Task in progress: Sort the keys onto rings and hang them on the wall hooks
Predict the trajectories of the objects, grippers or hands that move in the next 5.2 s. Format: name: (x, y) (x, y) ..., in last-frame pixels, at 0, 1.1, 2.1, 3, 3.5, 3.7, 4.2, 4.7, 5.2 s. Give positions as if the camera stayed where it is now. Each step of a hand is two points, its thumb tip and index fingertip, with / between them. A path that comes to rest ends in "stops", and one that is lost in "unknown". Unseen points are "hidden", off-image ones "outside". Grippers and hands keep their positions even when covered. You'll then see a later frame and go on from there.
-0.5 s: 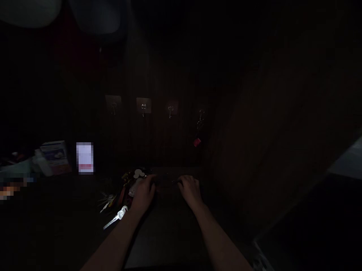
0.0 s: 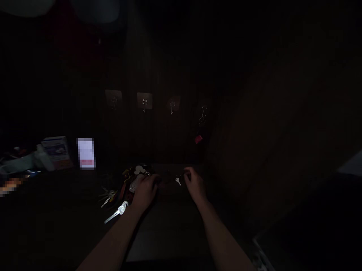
small key with dark red strap: (179, 181) (172, 184) (172, 180) (168, 178) (163, 178) (163, 178) (167, 184) (198, 147) (206, 127)
left hand: (155, 184)/(160, 177) (164, 178)/(175, 180) (167, 183)/(169, 174) (164, 179)/(166, 174) (161, 175)/(160, 174) (162, 176)/(161, 175) (158, 172)/(159, 172) (158, 177)/(159, 173) (159, 178)/(160, 174)
right hand: (186, 175)/(183, 171) (179, 169)/(180, 167) (180, 169)/(181, 167) (172, 174)/(174, 171) (168, 176)/(166, 175) (165, 180)/(164, 176) (172, 172)/(171, 172) (197, 146)/(197, 147) (208, 122)/(208, 123)

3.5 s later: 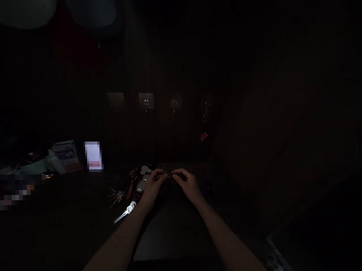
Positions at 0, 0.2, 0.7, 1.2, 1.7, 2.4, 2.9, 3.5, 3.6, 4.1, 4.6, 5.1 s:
small key with dark red strap: (169, 177) (169, 177) (173, 183) (202, 145) (210, 124) (204, 132) stops
left hand: (167, 174)/(166, 173) (168, 175)/(167, 175) (163, 171)/(164, 171) (164, 177)/(164, 173) (165, 178)/(165, 173) (165, 178)/(166, 174) (165, 178)/(166, 174) (159, 175)/(159, 171) (158, 174)/(157, 170) (151, 174)/(152, 167) (156, 176)/(159, 170) (168, 177)/(170, 172)
right hand: (174, 175)/(172, 174) (171, 179)/(170, 175) (178, 171)/(177, 171) (202, 144)/(202, 144) (212, 118)/(213, 119) (206, 123)/(209, 124) (204, 149)/(205, 141) (187, 170)/(183, 162) (184, 172)/(179, 163) (172, 179)/(169, 171) (177, 178)/(171, 176) (174, 172)/(171, 172)

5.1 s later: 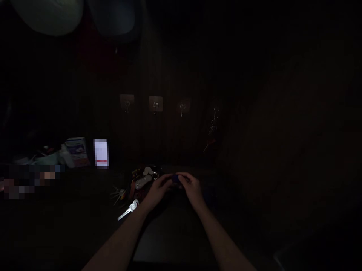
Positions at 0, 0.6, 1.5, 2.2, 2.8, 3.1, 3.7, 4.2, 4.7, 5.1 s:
keyring with blue fob: (175, 179) (174, 180) (175, 179) (178, 182) (193, 167) (216, 139) (218, 123) (218, 127) (215, 126) (215, 126)
left hand: (172, 181)/(174, 175) (169, 176)/(168, 173) (172, 181)/(173, 174) (176, 184)/(177, 178) (171, 178)/(171, 174) (172, 179)/(171, 176) (174, 181)/(174, 179) (174, 181)/(174, 180) (173, 183)/(174, 181) (172, 189)/(177, 187)
right hand: (179, 176)/(175, 175) (178, 176)/(175, 174) (177, 177)/(174, 177) (182, 173)/(180, 172) (195, 163)/(194, 164) (217, 136)/(219, 134) (216, 119)/(218, 117) (214, 128)/(218, 124) (214, 149)/(216, 144) (196, 169)/(195, 163)

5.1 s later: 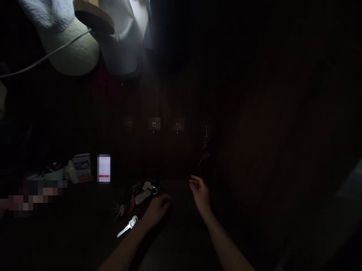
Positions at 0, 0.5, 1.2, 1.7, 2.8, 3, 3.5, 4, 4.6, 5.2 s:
keyring with gray fob and white round tags: (144, 194) (148, 187) (138, 192) (147, 197) (162, 213) (165, 210) stops
black-headed key on a ring: hidden hidden hidden hidden hidden hidden hidden (144, 208) (144, 208) (150, 196)
left hand: (170, 204)/(174, 202) (149, 198)/(155, 194) (131, 201)/(135, 191) (146, 207)/(150, 195) (147, 191)/(154, 182) (150, 190)/(156, 182) (156, 197)/(160, 193) (139, 192)/(144, 179) (142, 198)/(148, 195) (150, 185)/(152, 187)
right hand: (191, 183)/(191, 177) (183, 197)/(179, 193) (181, 199)/(176, 197) (180, 199)/(176, 198) (167, 207)/(165, 209) (173, 199)/(173, 208) (177, 195)/(173, 203) (172, 196)/(167, 196) (183, 191)/(178, 197) (179, 191)/(175, 197)

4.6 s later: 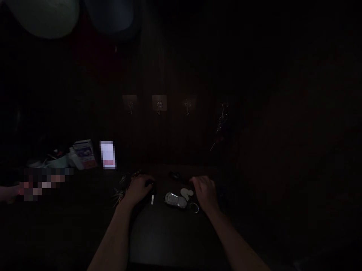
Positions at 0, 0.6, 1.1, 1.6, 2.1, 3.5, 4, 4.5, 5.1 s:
black-headed key on a ring: (153, 194) (158, 183) (160, 184) (158, 187) (182, 153) (186, 131) stops
left hand: (150, 184)/(156, 182) (158, 172)/(160, 174) (160, 173)/(161, 176) (161, 174)/(162, 178) (157, 171)/(160, 170) (159, 171)/(161, 170) (159, 171)/(161, 171) (161, 173)/(162, 172) (163, 179)/(166, 176)
right hand: (194, 178)/(189, 183) (191, 178)/(185, 183) (174, 180)/(167, 174) (165, 180)/(160, 178) (184, 144)/(182, 142) (186, 119)/(190, 119) (190, 133)/(188, 134) (189, 163)/(188, 160) (189, 176)/(183, 172)

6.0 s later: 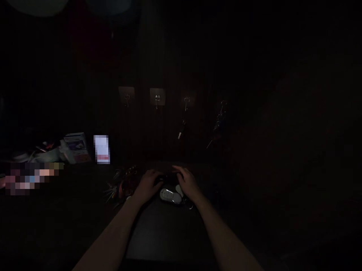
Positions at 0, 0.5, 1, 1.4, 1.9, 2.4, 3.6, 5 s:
key with black fob: (169, 176) (166, 178) (166, 170) (165, 173) (169, 178) (171, 181) (167, 176) (185, 119)
left hand: (162, 183)/(165, 176) (162, 183)/(166, 174) (163, 174)/(162, 162) (167, 177)/(168, 168) (164, 171)/(168, 175) (162, 169)/(169, 177) (168, 179)/(169, 169) (163, 172)/(164, 168)
right hand: (178, 174)/(171, 166) (171, 176)/(170, 177) (173, 167)/(173, 169) (173, 167)/(172, 169) (175, 165)/(175, 168) (174, 167)/(175, 170) (172, 167)/(172, 170) (190, 104)/(189, 107)

